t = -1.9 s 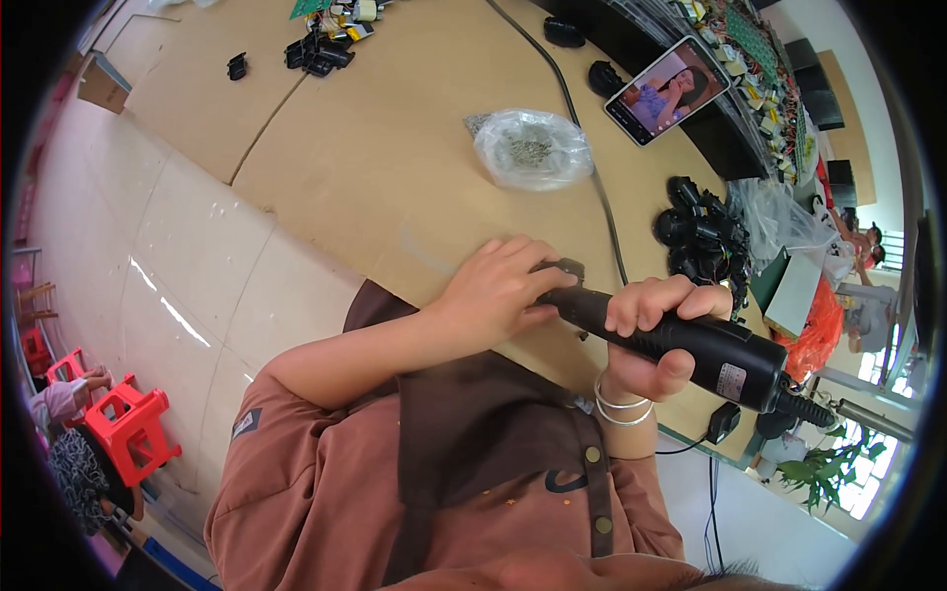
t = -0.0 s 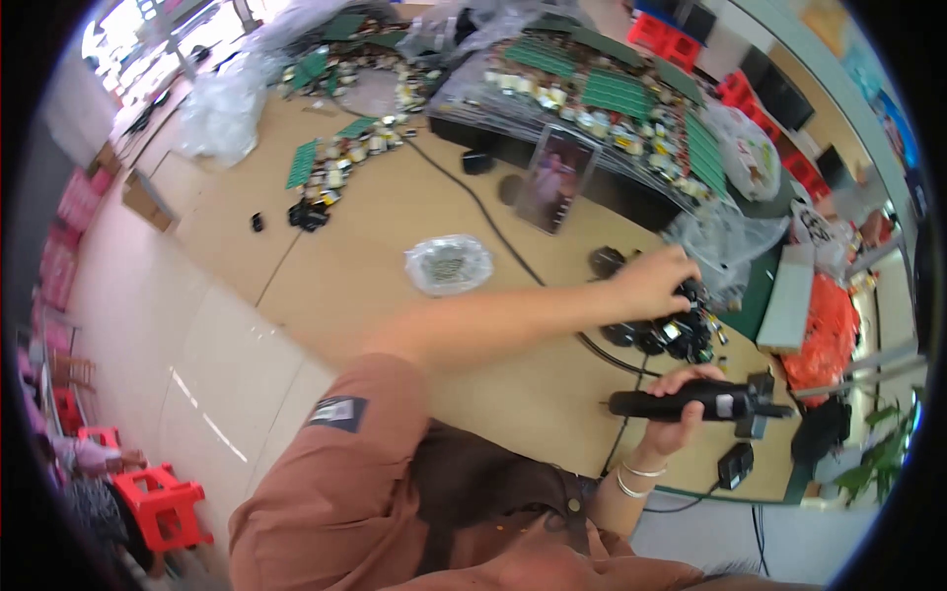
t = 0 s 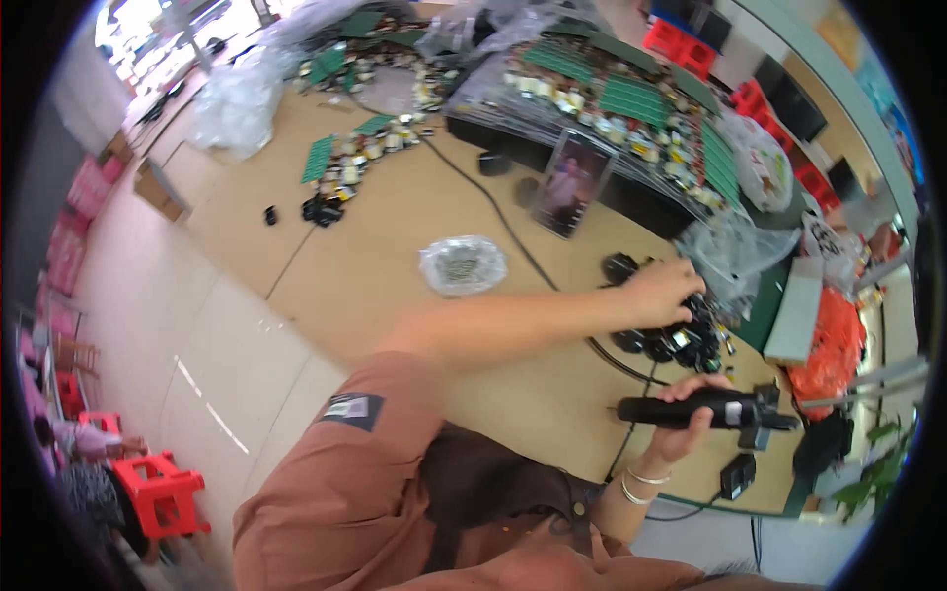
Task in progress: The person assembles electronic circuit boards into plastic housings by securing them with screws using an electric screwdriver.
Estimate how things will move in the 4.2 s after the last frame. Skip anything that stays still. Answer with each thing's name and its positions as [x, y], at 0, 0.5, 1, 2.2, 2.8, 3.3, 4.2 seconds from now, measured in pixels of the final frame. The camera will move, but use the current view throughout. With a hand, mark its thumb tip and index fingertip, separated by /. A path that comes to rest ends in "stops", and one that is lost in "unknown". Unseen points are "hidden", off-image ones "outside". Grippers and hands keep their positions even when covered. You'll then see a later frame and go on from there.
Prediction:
green circuit board panel with wired parts: [317, 158] [324, 156] [336, 164] [353, 192] [375, 173] [345, 173] [345, 173]
small green circuit board strip with wired parts: hidden hidden hidden [402, 175] [407, 166] [407, 167] [390, 152]
left hand: [688, 320]/[700, 290] [344, 171]/[324, 152] [334, 164]/[335, 162] [356, 188]/[365, 173] [379, 166]/[389, 158] [406, 167]/[407, 161] [391, 160]/[389, 152]
right hand: [707, 414]/[710, 375] [719, 399]/[712, 385] [539, 425]/[551, 385] [406, 169]/[413, 171] [416, 154]/[413, 158] [417, 163]/[422, 163] [424, 167]/[430, 173]

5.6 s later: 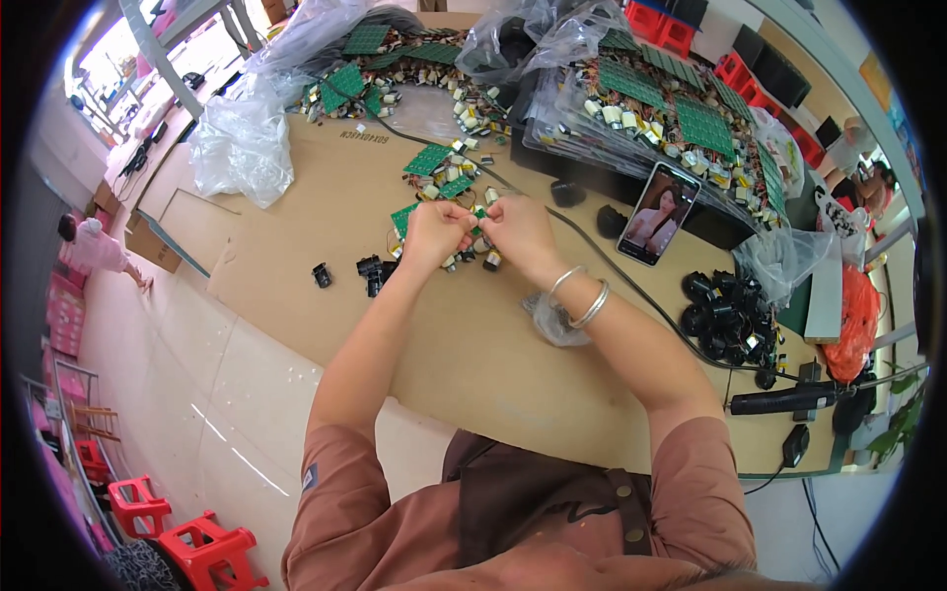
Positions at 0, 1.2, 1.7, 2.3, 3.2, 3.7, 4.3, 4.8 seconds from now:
round black plastic housing: [568, 192] [568, 192] [568, 192] [568, 191] [614, 416] stops
wired motor, board and battery module: [478, 222] [557, 309] [733, 361] [716, 351] [697, 362] [633, 416] [624, 415] [621, 414]
left hand: [474, 221]/[471, 224] [548, 292]/[552, 291] [444, 283]/[438, 263] [560, 208]/[558, 188] [600, 441]/[612, 393] [606, 440]/[617, 396] [604, 436]/[613, 393] [601, 439]/[609, 404]
right hand: [483, 224]/[489, 223] [557, 323]/[549, 303] [731, 360]/[723, 344] [709, 355]/[705, 337] [685, 372]/[686, 349] [627, 430]/[633, 410] [623, 426]/[631, 407] [619, 425]/[623, 413]

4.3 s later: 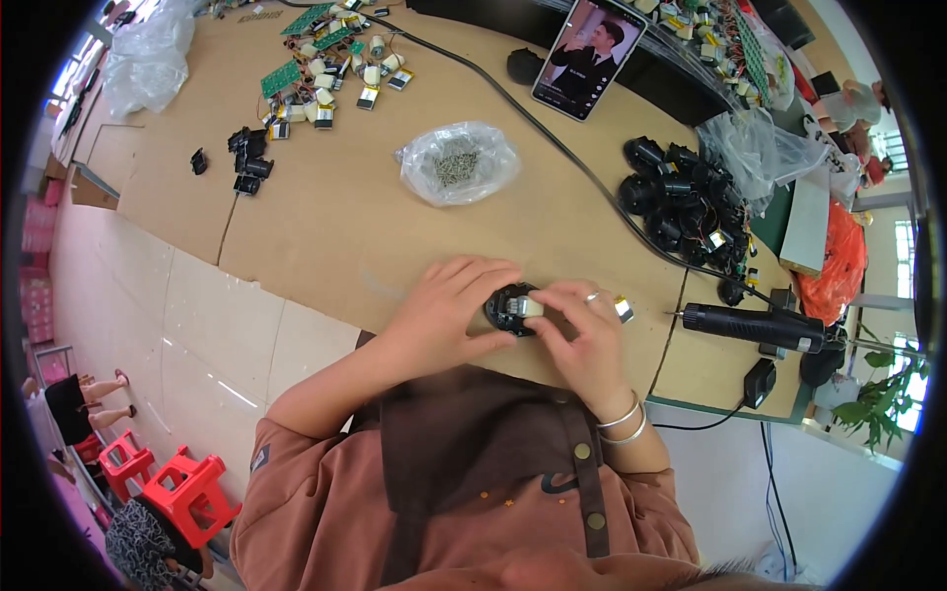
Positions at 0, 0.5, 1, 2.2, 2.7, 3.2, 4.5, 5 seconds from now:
wired motor, board and battery module: [527, 307] [523, 307] [599, 304] [525, 303] stops
small black plastic cover: [198, 161] [198, 161] [198, 161] [200, 159] [489, 278] [493, 379] [543, 231] [564, 273]
left hand: [507, 333]/[517, 277] [505, 337]/[514, 291] [502, 334]/[500, 316] [206, 162]/[202, 151] [485, 293]/[482, 256] [499, 397]/[490, 379] [505, 331]/[511, 283] [508, 325]/[517, 275]
right hand: [535, 323]/[544, 298] [530, 321]/[534, 305] [529, 324]/[532, 309] [593, 286]/[592, 279] [564, 306]/[556, 282] [525, 393]/[506, 371] [558, 237]/[552, 221] [564, 282]/[551, 257]

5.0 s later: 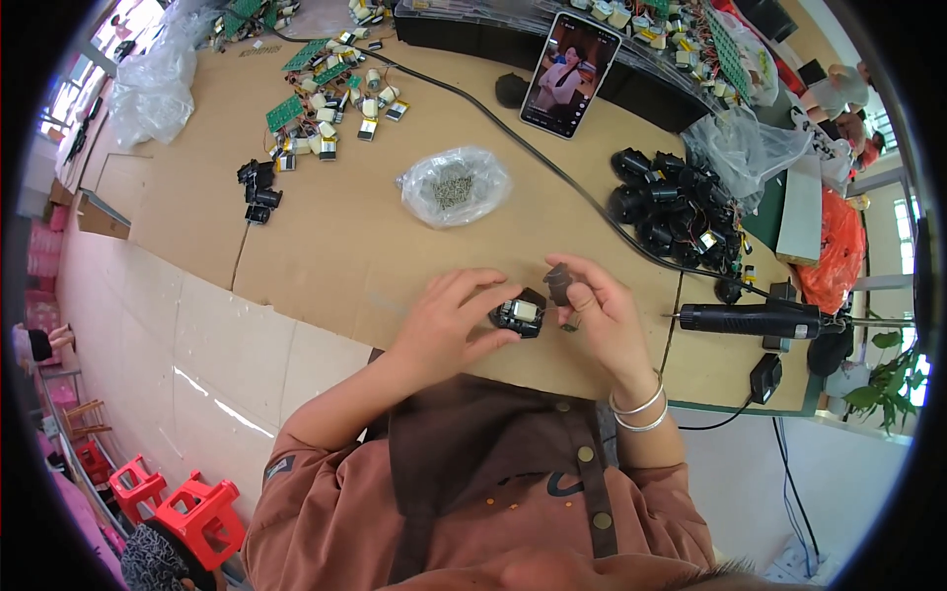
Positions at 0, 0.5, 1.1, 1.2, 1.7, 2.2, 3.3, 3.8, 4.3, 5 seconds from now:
black electric screwdriver: [749, 319] [749, 319] [749, 319] [749, 319] [749, 319] [749, 319] [764, 304] [707, 347] [699, 353] [629, 343]
small black plastic cover: [559, 284] [522, 323] [525, 310] [525, 312] [521, 319] [516, 313] [524, 305] hidden hidden hidden
left hand: [510, 336]/[515, 288] [517, 343]/[516, 300] [513, 343]/[514, 283] [514, 343]/[513, 286] [515, 344]/[518, 302] [512, 343]/[510, 314] [451, 183]/[450, 178] [524, 313]/[527, 306] [528, 313]/[538, 316] [519, 340]/[528, 304]
right hand: [560, 292]/[546, 269] [528, 345]/[532, 313] [532, 327]/[539, 306] [531, 328]/[538, 307] [540, 326]/[541, 308] [538, 323]/[537, 312] [795, 335]/[782, 219] [773, 391]/[764, 270] [760, 400]/[759, 278] [641, 384]/[656, 263]

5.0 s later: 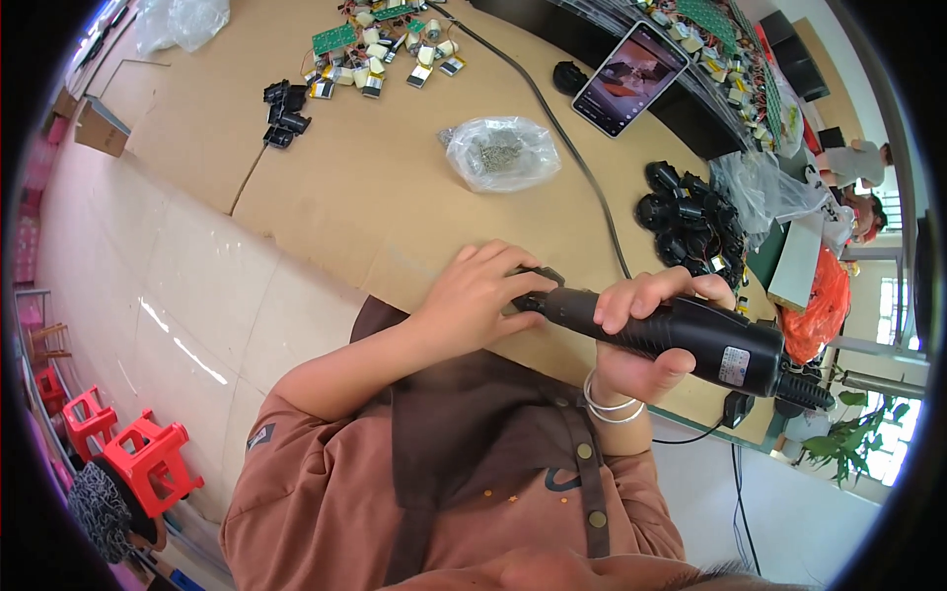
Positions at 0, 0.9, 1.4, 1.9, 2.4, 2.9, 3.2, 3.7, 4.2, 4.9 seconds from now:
black electric screwdriver: [673, 334] [647, 325] [636, 331] [747, 315] [740, 299] [734, 319] [736, 327] [736, 335] [739, 342] [699, 281]
round black plastic housing: [537, 288] [532, 284] [530, 287] [547, 287] [573, 294] [573, 294] [573, 294] [573, 294] [573, 294] [545, 274]
left hand: [530, 320]/[548, 286] [530, 321]/[550, 287] [531, 318]/[547, 287] [532, 276]/[545, 242] [492, 152]/[493, 150] [555, 263]/[555, 261] [553, 259]/[555, 260] [562, 257]/[561, 268] [556, 250]/[561, 245] [542, 285]/[533, 254]
right hand: [687, 372]/[702, 267] [642, 346]/[663, 283] [622, 357]/[651, 293] [787, 336]/[790, 246] [770, 297]/[775, 255] [768, 336]/[772, 283] [765, 347]/[771, 288] [763, 365]/[777, 295] [766, 379]/[789, 305] [684, 296]/[706, 238]

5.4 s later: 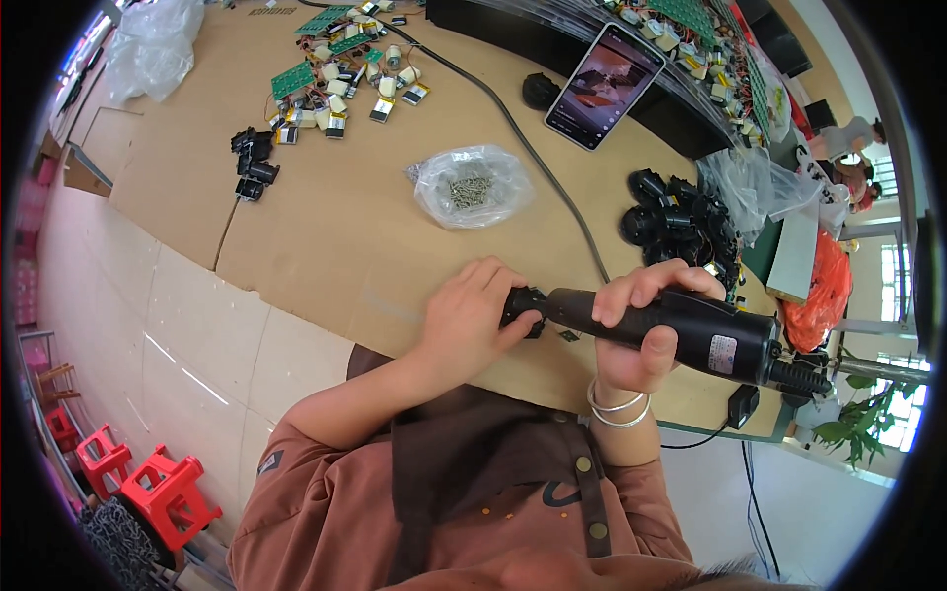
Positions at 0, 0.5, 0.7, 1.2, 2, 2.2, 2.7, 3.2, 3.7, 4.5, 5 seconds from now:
black electric screwdriver: [669, 327] [661, 323] [656, 318] [667, 307] [739, 398] [725, 405] [720, 382] [742, 397] stops
round black plastic housing: [524, 312] [521, 312] [518, 310] [527, 315] [756, 311] [807, 287] [735, 292] hidden hidden hidden hidden
wired motor, board and battery module: [568, 335] [568, 335] [568, 335] [568, 335] [716, 302] hidden hidden hidden hidden hidden hidden
small black plastic cover: hidden hidden hidden hidden [704, 273] [786, 266] hidden hidden hidden hidden hidden
wired motor, board and battery module: hidden hidden hidden hidden hidden hidden hidden hidden [389, 59] [534, 207] [615, 283]
left hand: [530, 317]/[516, 286] [529, 319]/[518, 288] [529, 319]/[518, 287] [529, 313]/[516, 282] [674, 314]/[705, 235] [764, 299]/[785, 238] [705, 295]/[734, 265] [302, 76]/[283, 59] [388, 59]/[388, 41] [489, 244]/[502, 229] [392, 301]/[398, 276]
right hand: [660, 345]/[688, 266] [656, 338]/[677, 273] [642, 329]/[668, 270] [639, 295]/[665, 250] [747, 410]/[754, 367] [729, 415]/[740, 377] [747, 383]/[750, 361] [694, 371]/[703, 365] [500, 275]/[502, 268] [544, 214]/[538, 188] [619, 296]/[622, 274]

